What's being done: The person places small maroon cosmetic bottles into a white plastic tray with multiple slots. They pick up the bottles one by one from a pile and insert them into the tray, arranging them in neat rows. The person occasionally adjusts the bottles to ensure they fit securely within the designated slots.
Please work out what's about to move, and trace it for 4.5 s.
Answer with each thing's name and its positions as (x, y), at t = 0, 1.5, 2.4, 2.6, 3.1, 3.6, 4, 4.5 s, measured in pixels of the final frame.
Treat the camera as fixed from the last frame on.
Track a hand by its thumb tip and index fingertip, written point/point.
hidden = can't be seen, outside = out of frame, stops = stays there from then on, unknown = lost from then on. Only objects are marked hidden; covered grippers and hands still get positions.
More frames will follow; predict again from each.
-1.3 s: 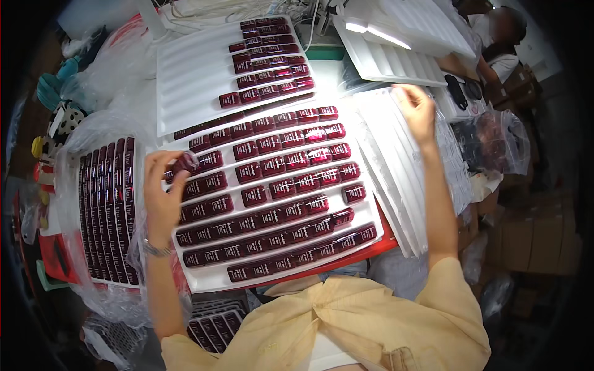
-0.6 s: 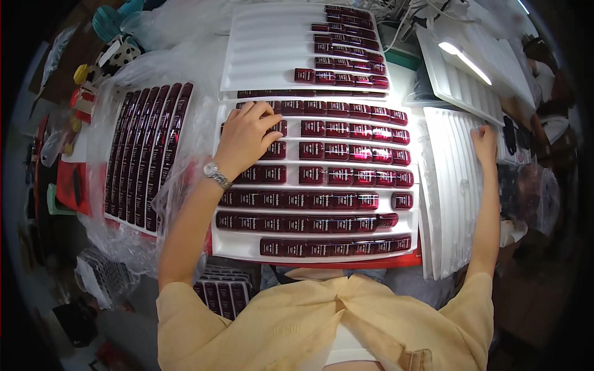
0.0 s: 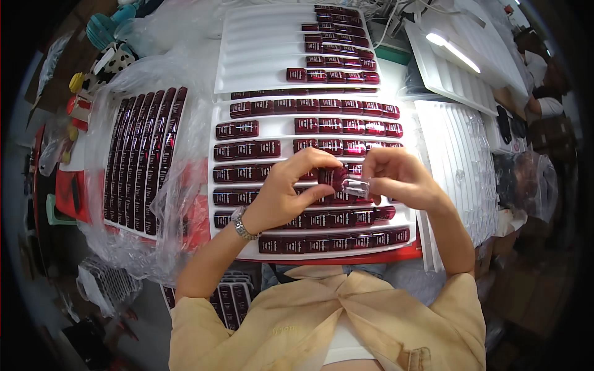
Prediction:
maroon cosmetic bottle: (331, 178) (280, 124) hidden hidden hidden hidden hidden hidden
maroon cosmetic bottle: (247, 129) (345, 159) (259, 122) (238, 130) (255, 130) (255, 130) (255, 130) hidden
maroon cosmetic bottle: (226, 131) (226, 131) hidden hidden (220, 131) (291, 136) (345, 145) (234, 130)
clear plastic cap: hidden hidden hidden hidden hidden (463, 117) (350, 144) hidden
left hand: (329, 190)/(334, 165) (342, 174)/(340, 144) (261, 130)/(263, 117) (247, 136)/(248, 116) (217, 138)/(219, 121) (294, 149)/(290, 122) (340, 165)/(341, 135) (238, 137)/(237, 115)
right hand: (368, 186)/(366, 183) (362, 143)/(366, 123) outside (428, 218)/(418, 196) (462, 122)/(470, 116) (455, 119)/(457, 108) (366, 184)/(354, 133) (470, 124)/(472, 116)

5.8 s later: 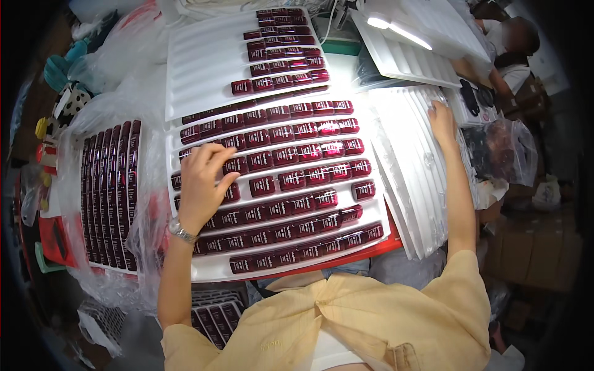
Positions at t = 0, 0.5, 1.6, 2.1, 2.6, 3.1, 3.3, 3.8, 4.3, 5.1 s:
maroon cosmetic bottle: (228, 177) (278, 178) (209, 174) hidden hidden hidden hidden hidden hidden hidden
maroon cosmetic bottle: (177, 181) (177, 181) (265, 186) (194, 177) stops
maroon cosmetic bottle: (225, 194) (225, 194) (225, 194) (225, 194) (225, 194) (221, 190) (317, 202) (239, 186) (231, 192) hidden
maroon cosmetic bottle: (201, 199) (201, 199) (201, 199) (201, 199) (201, 199) (201, 199) (201, 199) (202, 199) (202, 199) (237, 209)
clear plastic cap: hidden hidden (305, 161) (204, 172) hidden hidden hidden hidden hidden hidden
clear plastic cap: hidden hidden hidden hidden hidden (430, 105) (332, 169) hidden hidden hidden
left hand: (235, 175)/(233, 152) (282, 194)/(273, 167) (276, 198)/(264, 170) (207, 184)/(194, 163) (192, 184)/(188, 165) (229, 199)/(222, 177) (315, 216)/(310, 188) (244, 197)/(241, 178) (194, 210)/(192, 191) (238, 215)/(233, 196)
right hand: (430, 110)/(434, 104) (284, 184)/(277, 159) (314, 170)/(292, 150) (398, 105)/(383, 105) (441, 108)/(449, 99) (432, 96)/(429, 94) (337, 185)/(344, 164) (448, 98)/(458, 94) (441, 121)/(443, 113) (262, 204)/(268, 194)

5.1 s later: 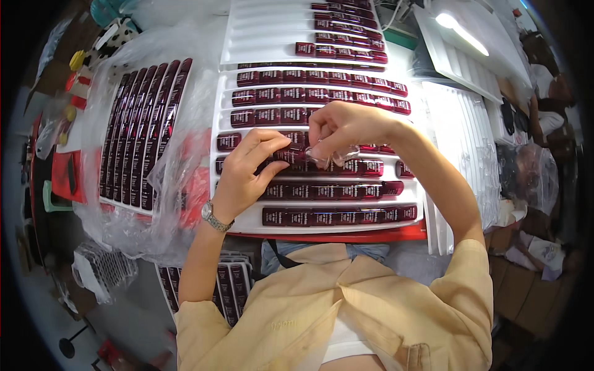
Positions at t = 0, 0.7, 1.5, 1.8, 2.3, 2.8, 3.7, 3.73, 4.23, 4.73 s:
maroon cosmetic bottle: (228, 141) (252, 156) (282, 176) (290, 176) (303, 176) (241, 140) (245, 142) stops
maroon cosmetic bottle: (372, 167) (372, 167) (372, 167) (372, 167) (372, 167) (372, 167) (381, 162) (382, 162) (379, 168) (385, 168)
maroon cosmetic bottle: hidden hidden hidden hidden hidden hidden hidden hidden (369, 190) (396, 191)
clear plastic cap: (343, 156) (347, 99) hidden hidden (309, 171) hidden hidden hidden hidden hidden
clear plastic cap: hidden hidden hidden hidden hidden hidden (399, 173) (401, 172) (384, 168) hidden
left hand: (284, 164)/(287, 141) (249, 150)/(251, 129) (293, 189)/(289, 164) (303, 202)/(300, 178) (310, 194)/(296, 171) (239, 151)/(239, 129) (375, 174)/(373, 154) (375, 175)/(374, 155) (370, 178)/(371, 161) (390, 202)/(396, 183)
right hand: (314, 156)/(320, 149) (347, 79)/(335, 82) (297, 159)/(301, 150) (286, 149)/(288, 144) (305, 174)/(309, 140) (315, 191)/(311, 169) (401, 177)/(402, 160) (404, 176)/(406, 160) (455, 180)/(463, 158) (450, 183)/(457, 166)

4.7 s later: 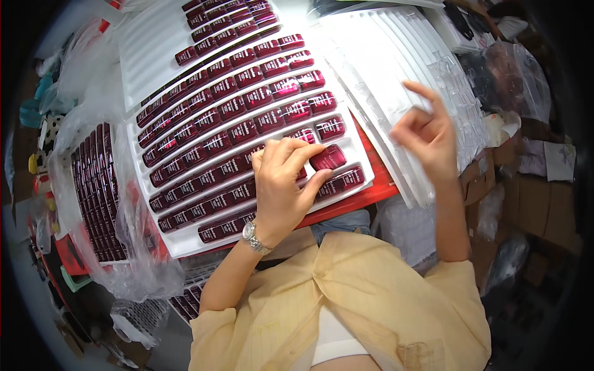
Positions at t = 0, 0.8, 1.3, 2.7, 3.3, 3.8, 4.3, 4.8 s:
maroon cosmetic bottle: (328, 159) (343, 168) (346, 152) stops
maroon cosmetic bottle: hidden hidden (297, 168) (318, 162) stops
maroon cosmetic bottle: hidden hidden hidden (270, 177) (272, 177) (273, 176) (269, 185) (288, 174)
clear plastic cap: hidden hidden hidden hidden (429, 75) (305, 131) (282, 178) hidden
left hand: (327, 173)/(322, 151) (335, 179)/(333, 158) (308, 171)/(300, 150) (286, 186)/(282, 177) (276, 186)/(266, 169) (281, 189)/(267, 169) (275, 196)/(259, 177) (282, 180)/(272, 161)
right hand: (396, 125)/(399, 100) (378, 175)/(380, 162) (446, 151)/(447, 144) (428, 163)/(432, 163) (435, 68)/(415, 58) (323, 113)/(331, 111) (302, 178)/(296, 140) (298, 139)/(302, 118)

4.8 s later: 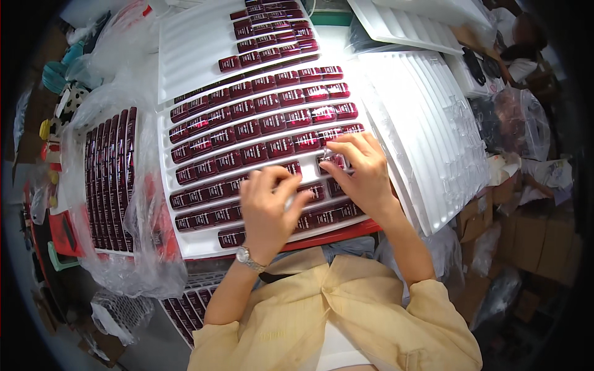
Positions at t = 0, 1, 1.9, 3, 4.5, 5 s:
maroon cosmetic bottle: (290, 171) (301, 167) (311, 168) (308, 167) hidden hidden
maroon cosmetic bottle: hidden hidden hidden hidden (304, 154) (280, 180)
clear plastic cap: hidden hidden hidden hidden (345, 107) (295, 170)
left hand: (308, 197)/(301, 178) (301, 179)/(294, 160) (312, 178)/(307, 162) (306, 215)/(301, 191) (310, 168)/(299, 143) (285, 195)/(278, 172)
right hand: (327, 161)/(333, 143) (422, 144)/(417, 131) (443, 66)/(449, 65) (304, 212)/(312, 185) (342, 101)/(342, 92) (339, 138)/(329, 123)

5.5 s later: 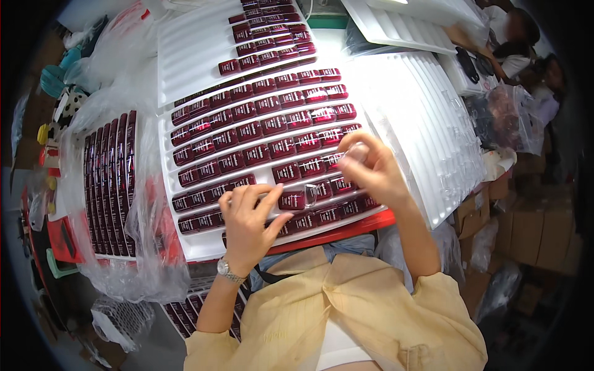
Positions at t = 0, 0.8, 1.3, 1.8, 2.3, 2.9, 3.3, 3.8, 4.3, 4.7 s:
maroon cosmetic bottle: hidden (270, 203) (282, 208) (284, 201) hidden hidden hidden hidden hidden hidden
maroon cosmetic bottle: hidden hidden hidden (251, 207) (262, 218) (268, 206) stops
maroon cosmetic bottle: (244, 184) (244, 184) (244, 184) (244, 184) (244, 184) (243, 186) (250, 184) (261, 181) hidden hidden
maroon cosmetic bottle: hidden (222, 190) (222, 190) (222, 190) (222, 190) (223, 190) (224, 190) (226, 190) (239, 188) hidden
clear plastic cap: (355, 154) (318, 202) (302, 211) hidden hidden hidden hidden hidden hidden hidden
clear plastic cap: hidden hidden hidden hidden hidden hidden hidden (311, 170) (247, 184) hidden
left hand: (286, 217)/(279, 189) (276, 214)/(268, 197) (286, 217)/(282, 194) (253, 218)/(248, 198) (265, 227)/(251, 210) (243, 197)/(233, 180) (256, 197)/(245, 179) (233, 203)/(226, 183) (245, 203)/(236, 174) (231, 220)/(222, 197)
right hand: (344, 157)/(340, 147) (307, 209)/(300, 193) (302, 218)/(293, 205) (315, 186)/(319, 170) (275, 222)/(271, 196) (326, 162)/(322, 153) (308, 193)/(305, 156) (315, 175)/(311, 168) (382, 156)/(401, 117) (456, 128)/(459, 117)

